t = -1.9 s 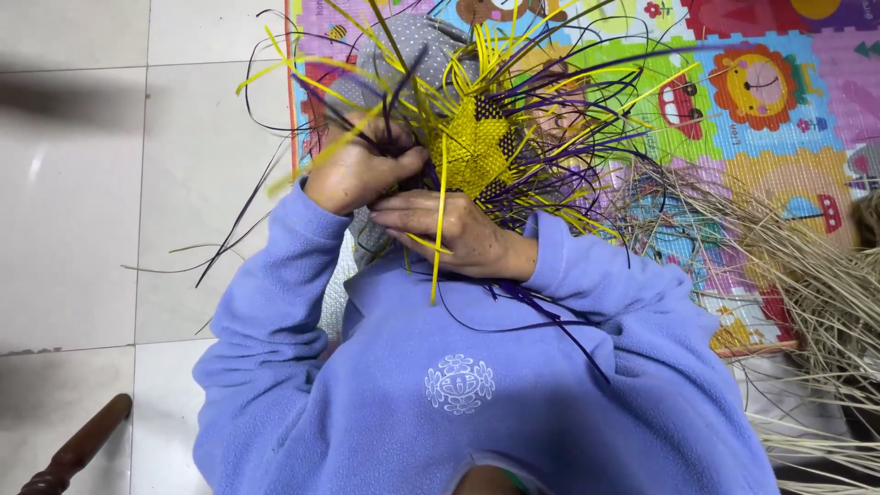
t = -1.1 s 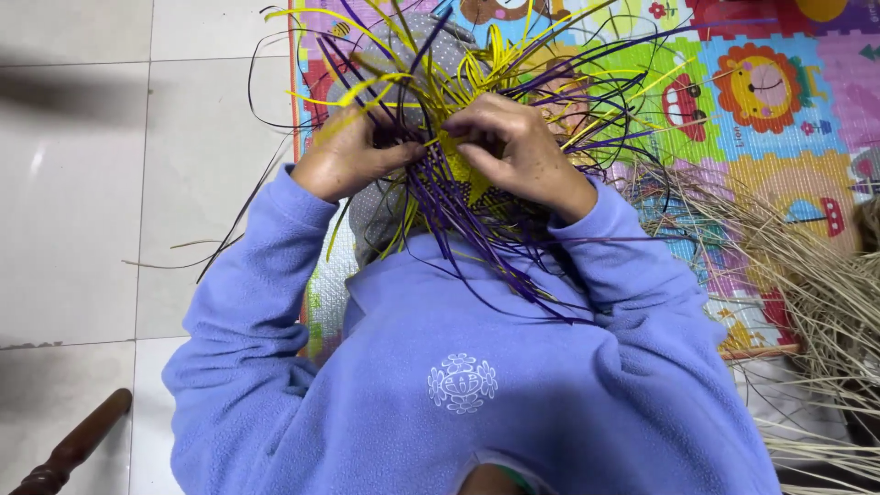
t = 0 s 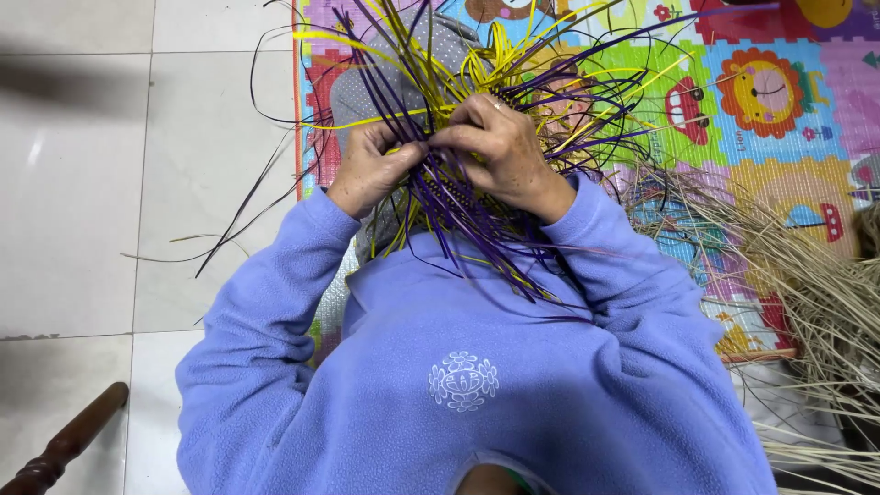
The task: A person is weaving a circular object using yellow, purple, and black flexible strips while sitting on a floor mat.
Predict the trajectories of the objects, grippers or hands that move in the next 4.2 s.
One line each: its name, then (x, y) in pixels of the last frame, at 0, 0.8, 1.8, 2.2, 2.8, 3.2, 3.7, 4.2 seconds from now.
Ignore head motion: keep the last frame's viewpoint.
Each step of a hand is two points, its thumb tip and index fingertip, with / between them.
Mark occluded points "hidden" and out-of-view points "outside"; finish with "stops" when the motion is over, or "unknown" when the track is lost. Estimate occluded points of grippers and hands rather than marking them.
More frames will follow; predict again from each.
yellow and purple woven piece with loose strips: (472, 151) (473, 136) (509, 118) (518, 125) (515, 126) (512, 118) (511, 119) (520, 112)
left hand: (417, 151)/(429, 134) (411, 154)/(404, 172) (440, 134)/(432, 132) (438, 134)/(441, 127) (443, 142)/(442, 136) (446, 133)/(438, 122) (448, 122)/(445, 122) (448, 128)/(440, 131)
right hand: (447, 150)/(438, 137) (444, 144)/(440, 149) (464, 129)/(471, 96) (487, 144)/(486, 139) (490, 126)/(497, 108) (493, 124)/(491, 116) (481, 135)/(477, 128) (464, 213)/(462, 196)

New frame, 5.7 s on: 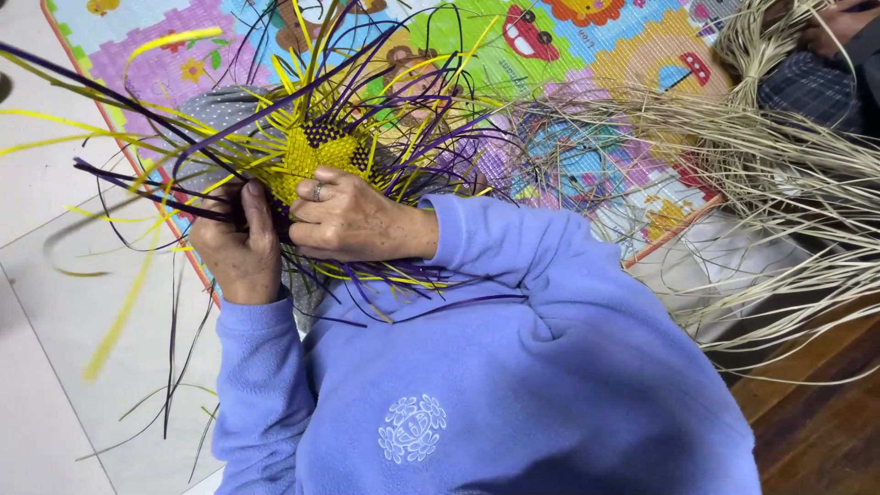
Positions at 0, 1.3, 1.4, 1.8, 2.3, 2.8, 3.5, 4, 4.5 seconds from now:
yellow and purple woven piece with loose strips: (319, 162) (314, 162) (312, 162) (313, 161) (321, 166) (311, 180) (313, 186) (315, 187) (321, 188)
left hand: (252, 181)/(255, 188) (243, 180)/(245, 189) (242, 178)/(249, 185) (235, 181)/(240, 185) (255, 203)/(243, 198) (257, 226)/(261, 231) (264, 207)/(264, 209) (272, 204)/(275, 201) (268, 222)/(268, 217)
right hand: (284, 228)/(310, 233) (284, 243)/(312, 229) (286, 245)/(309, 230) (290, 250)/(311, 231) (300, 243)/(329, 227) (283, 236)/(291, 213) (280, 222)/(286, 206) (279, 223)/(284, 203) (282, 213)/(292, 202)

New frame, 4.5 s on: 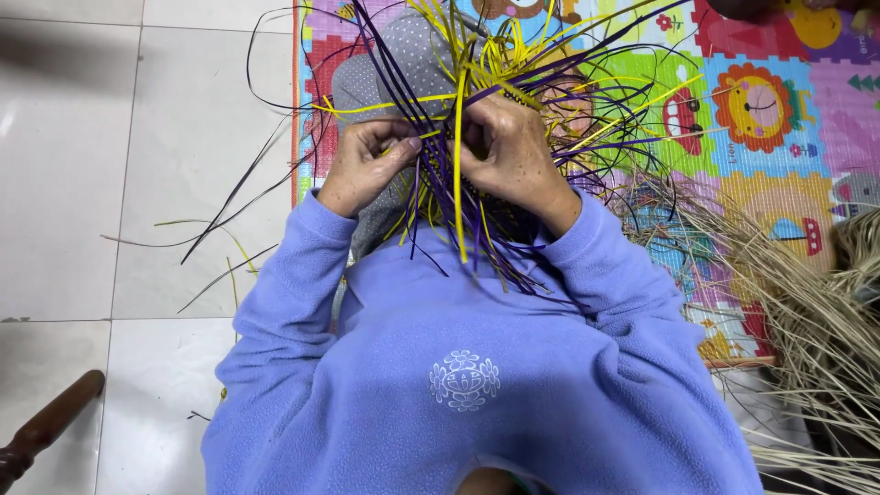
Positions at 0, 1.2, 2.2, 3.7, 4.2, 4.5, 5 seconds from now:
left hand: (416, 144)/(419, 140) (415, 148)/(420, 145) (418, 140)/(423, 140) (434, 148)/(425, 146) (425, 132)/(431, 135) (434, 135)/(436, 133) (431, 142)/(406, 144)
right hand: (449, 143)/(464, 138) (441, 144)/(431, 137) (441, 132)/(438, 121) (446, 126)/(438, 111) (448, 148)/(452, 138) (442, 112)/(441, 107) (428, 209)/(448, 194)

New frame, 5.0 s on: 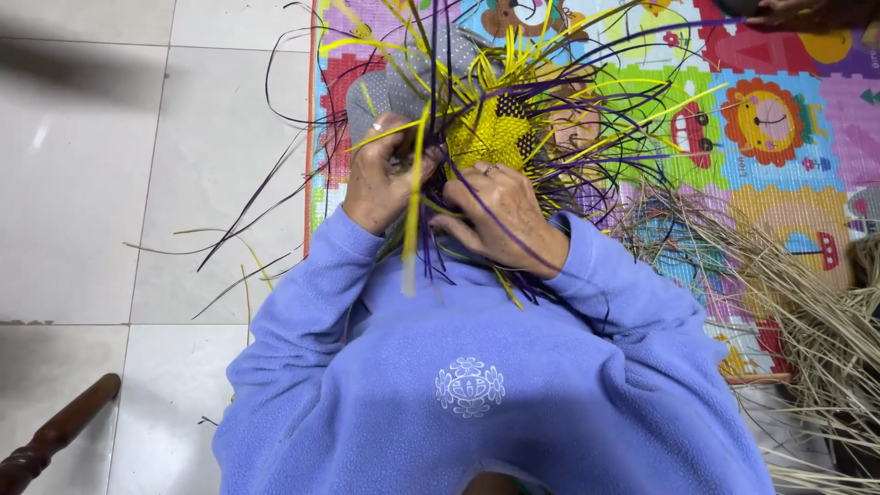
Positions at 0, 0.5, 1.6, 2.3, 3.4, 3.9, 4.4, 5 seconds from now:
yellow and purple woven piece with loose strips: (488, 140) (486, 120) (482, 131) (478, 122) (488, 142) (482, 142) stops
left hand: (438, 153)/(414, 155) (436, 140)/(434, 173) (448, 163)/(440, 137) (439, 143)/(431, 131) (420, 156)/(415, 160) (401, 158)/(406, 156) (413, 155)/(410, 154) (411, 156)/(407, 154)
right hand: (435, 217)/(454, 203) (452, 220)/(469, 220) (461, 148)/(447, 134) (457, 142)/(443, 113) (404, 282)/(383, 261) (476, 147)/(475, 109) (480, 149)/(479, 114) (479, 169)/(484, 111)

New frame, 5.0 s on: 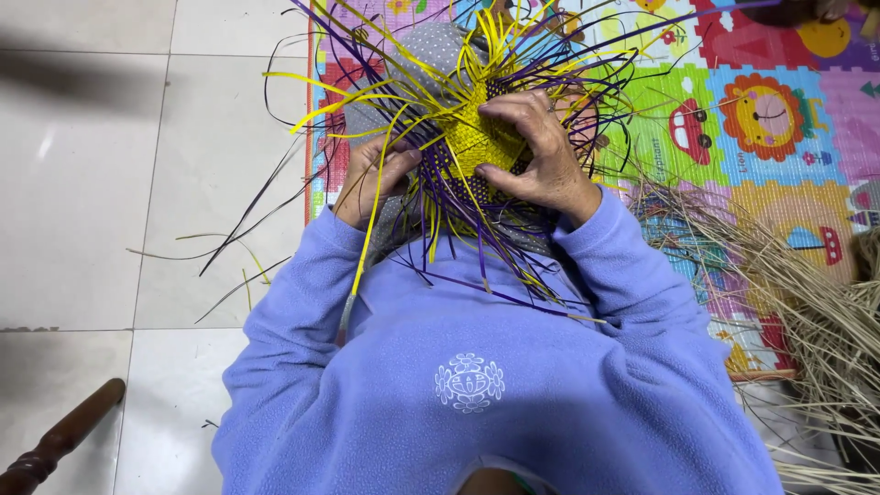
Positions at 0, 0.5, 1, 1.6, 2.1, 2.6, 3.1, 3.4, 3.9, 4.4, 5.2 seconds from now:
left hand: (412, 158)/(408, 157) (423, 155)/(418, 157) (418, 153)/(421, 156) (412, 152)/(416, 153) (414, 145)/(415, 132) (414, 148)/(427, 152) (423, 149)/(409, 157) (423, 152)/(424, 133) (427, 154)/(429, 151) (419, 142)/(425, 129) (427, 149)/(428, 131)
right hand: (479, 170)/(483, 113) (437, 158)/(436, 156) (463, 168)/(449, 126) (434, 133)/(424, 121) (435, 128)/(426, 122) (443, 159)/(438, 149) (425, 142)/(426, 117) (436, 138)/(434, 121) (431, 134)/(429, 120) (441, 149)/(438, 137) (444, 133)/(454, 124)

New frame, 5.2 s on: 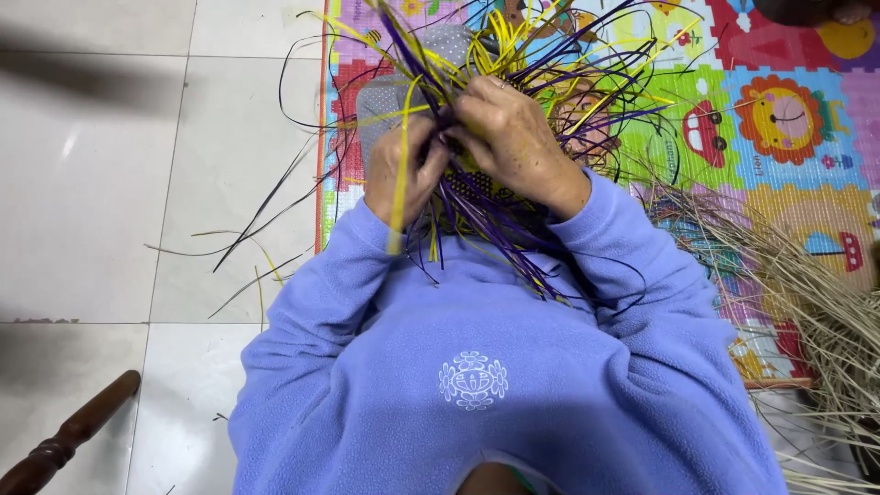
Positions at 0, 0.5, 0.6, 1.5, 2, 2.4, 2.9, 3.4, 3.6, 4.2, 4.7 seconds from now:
yellow and purple woven piece with loose strips: (488, 138) (491, 140) (491, 140) (497, 145) (493, 143) (496, 144) (494, 143) (493, 132) (502, 138) (508, 149) (511, 154)
left hand: (437, 149)/(438, 130) (442, 142)/(444, 138) (444, 152)/(442, 147) (452, 151)/(437, 163) (444, 140)/(440, 135) (445, 133)/(443, 130) (461, 139)/(448, 150) (438, 114)/(438, 143) (451, 125)/(450, 133) (478, 157)/(463, 145) (475, 162)/(467, 150)
right hand: (454, 132)/(464, 123) (456, 122)/(447, 114) (450, 123)/(449, 112) (445, 114)/(439, 117) (461, 134)/(459, 123) (455, 141)/(456, 133) (626, 267)/(628, 258) (459, 247)/(457, 240) (470, 259)/(468, 255) (486, 151)/(473, 141) (491, 151)/(486, 143)

